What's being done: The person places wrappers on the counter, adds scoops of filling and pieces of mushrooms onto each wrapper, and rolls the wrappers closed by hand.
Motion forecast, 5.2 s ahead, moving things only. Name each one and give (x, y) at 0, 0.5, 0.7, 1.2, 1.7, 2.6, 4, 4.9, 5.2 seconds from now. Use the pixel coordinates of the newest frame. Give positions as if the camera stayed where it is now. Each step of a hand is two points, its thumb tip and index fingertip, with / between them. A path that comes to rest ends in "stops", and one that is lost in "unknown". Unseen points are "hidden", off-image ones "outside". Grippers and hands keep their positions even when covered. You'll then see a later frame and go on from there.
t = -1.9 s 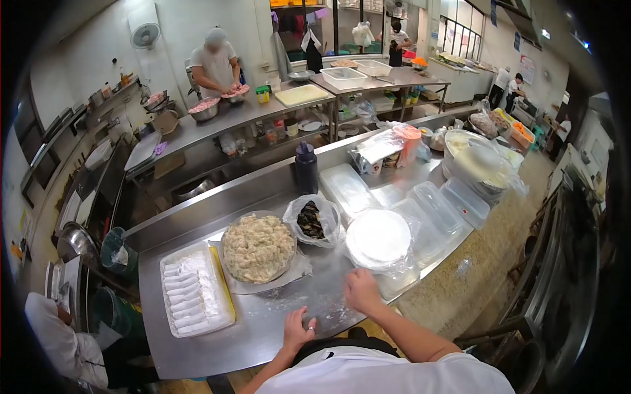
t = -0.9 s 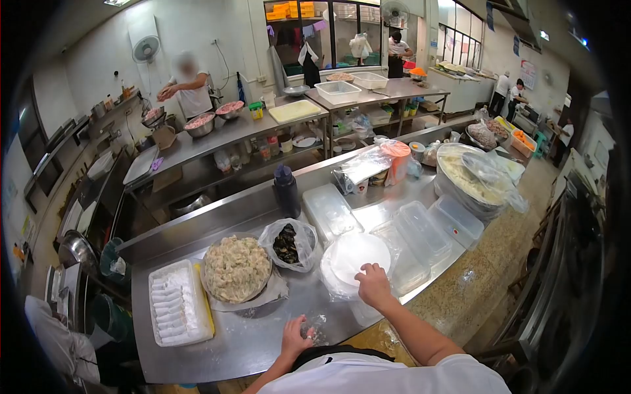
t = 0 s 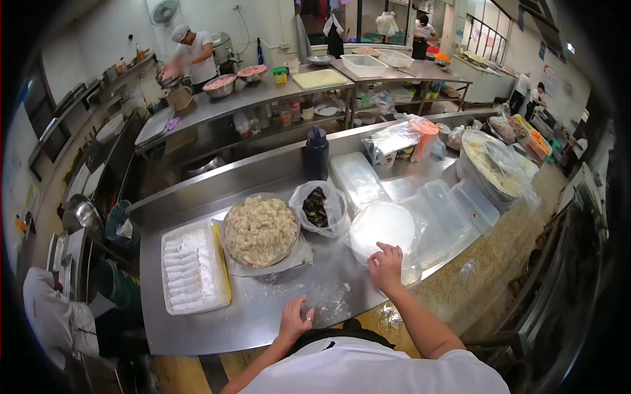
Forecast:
round white rice wrapper: (383, 231) (305, 296) (283, 296) (282, 293) (281, 293) (279, 293) stops
left hand: (312, 312)/(304, 300) (290, 312)/(290, 300) (276, 321)/(277, 316) (277, 314)/(268, 315) (276, 314)/(274, 307) (281, 317)/(276, 309) (276, 319)/(270, 310) stops
right hand: (372, 262)/(372, 259) (305, 315)/(301, 308) (307, 317)/(303, 310) (306, 307)/(311, 299) (316, 319)/(312, 304) (292, 245)/(292, 242) (286, 312)/(284, 310) (284, 305)/(283, 302) (295, 303)/(298, 298)

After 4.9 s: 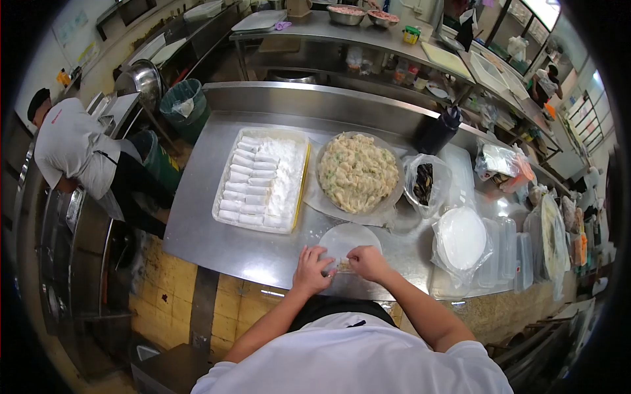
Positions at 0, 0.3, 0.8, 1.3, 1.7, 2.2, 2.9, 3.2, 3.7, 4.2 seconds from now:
right hand: (350, 261)/(349, 258) (362, 265)/(366, 260) (368, 258)/(368, 257) (386, 215)/(383, 211) (372, 229)/(371, 221) (365, 268)/(367, 264) (364, 267)/(366, 267) (367, 265)/(365, 263) (366, 270)/(366, 267) (373, 257)/(371, 255)

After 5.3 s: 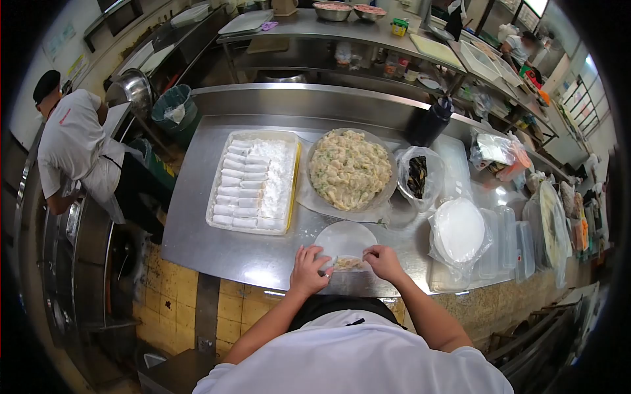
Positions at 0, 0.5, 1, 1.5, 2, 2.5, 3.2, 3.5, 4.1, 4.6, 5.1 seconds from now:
dark mushroom piece: hidden hidden hidden hidden hidden (419, 167) (349, 259) (344, 262) (346, 263) (345, 266) hidden
left hand: (330, 271)/(328, 259) (330, 271)/(329, 260) (331, 270)/(329, 259) (330, 271)/(328, 258) (331, 270)/(326, 252) (330, 270)/(326, 252) (331, 269)/(326, 252) (330, 269)/(325, 251) (320, 252)/(316, 252) (327, 275)/(321, 276) (346, 273)/(345, 268)
right hand: (366, 257)/(364, 253) (359, 264)/(360, 262) (382, 217)/(378, 196) (373, 203)/(379, 211) (423, 183)/(421, 179) (422, 181)/(416, 172) (352, 262)/(348, 258) (350, 265)/(349, 262) (372, 250)/(374, 256) (361, 273)/(364, 273) (357, 273)/(360, 270)

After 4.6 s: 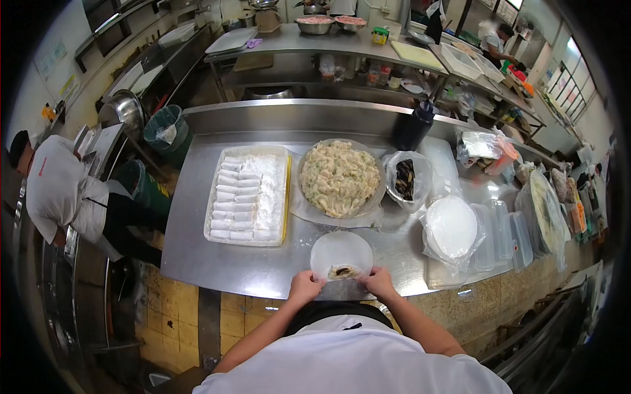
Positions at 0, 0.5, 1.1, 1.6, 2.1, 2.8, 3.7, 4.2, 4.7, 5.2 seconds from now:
round white rice wrapper: (341, 255) (345, 253) (342, 256) (344, 276) (346, 273) (346, 266) (346, 266) (348, 267) (347, 269) (346, 258)
left hand: (325, 281)/(319, 283) (343, 278)/(342, 273) (339, 288)/(341, 264) (339, 302)/(344, 286) (344, 281)/(344, 278) (342, 274)/(344, 266) (343, 279)/(346, 266) (344, 278)/(346, 266) (344, 274)/(346, 262) (344, 260)/(342, 251)
right hand: (358, 276)/(361, 277) (354, 277)/(357, 274) (345, 281)/(344, 273) (351, 302)/(347, 287) (351, 285)/(352, 278) (352, 278)/(351, 271) (356, 245)/(346, 228) (368, 267)/(353, 257) (353, 277)/(349, 265) (352, 268)/(350, 253)

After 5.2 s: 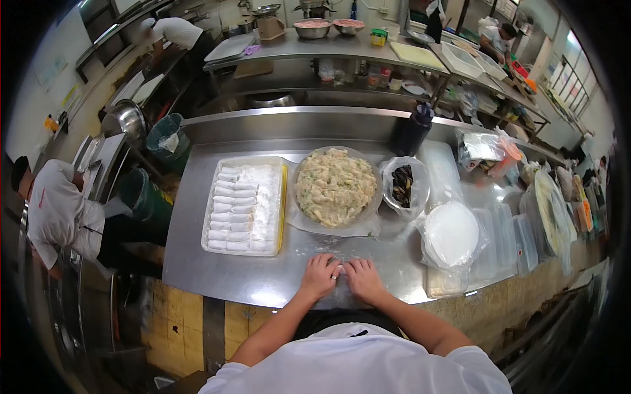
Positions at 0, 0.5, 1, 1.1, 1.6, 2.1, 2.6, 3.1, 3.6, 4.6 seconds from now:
round white rice wrapper: (342, 268) (324, 252) (246, 171) (244, 175) stops
round white rice wrapper: (452, 233) (452, 233) (452, 233) (452, 233) (452, 233) (452, 233) (454, 233) (455, 233) (454, 233) (343, 264)
left hand: (339, 270)/(338, 261) (298, 278)/(290, 267) (299, 278)/(290, 267) (298, 278)/(290, 267) (302, 281)/(294, 268) (312, 286)/(308, 272) (355, 286)/(354, 271) (371, 287)/(369, 272) (369, 290)/(367, 275) (323, 285)/(329, 280)
right hand: (347, 278)/(345, 263) (329, 261)/(327, 243) (247, 174)/(244, 164) (246, 179)/(242, 170) (269, 209)/(267, 198) (392, 279)/(397, 272) (446, 266)/(448, 263) (448, 259)/(447, 259) (443, 260)/(443, 255) (355, 292)/(354, 282)

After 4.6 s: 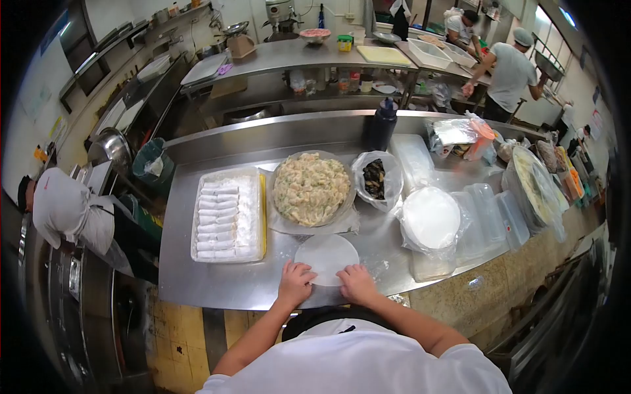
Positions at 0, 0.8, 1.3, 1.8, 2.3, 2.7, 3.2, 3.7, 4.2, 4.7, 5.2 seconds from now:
round white rice wrapper: (326, 260) (322, 259) (322, 257) (320, 258) (319, 257) (319, 258) (312, 257) (318, 256) stops
scoop of pale filling: hidden hidden hidden (322, 206) (323, 213) (313, 215) (313, 265) (316, 274) (320, 273) stops
left hand: (310, 283)/(315, 277) (311, 282)/(314, 276) (313, 281)/(311, 271) (313, 282)/(310, 273) (312, 282)/(309, 273) (312, 282)/(309, 273) (309, 281)/(306, 272) stops
right hand: (341, 286)/(339, 276) (339, 292)/(338, 276) (338, 199)/(335, 186) (329, 208)/(327, 207) (330, 218)/(331, 217) (313, 214)/(313, 217) (315, 263)/(314, 263) (323, 277)/(319, 273) (331, 276)/(327, 266) (336, 270)/(332, 265) (344, 220)/(343, 215)

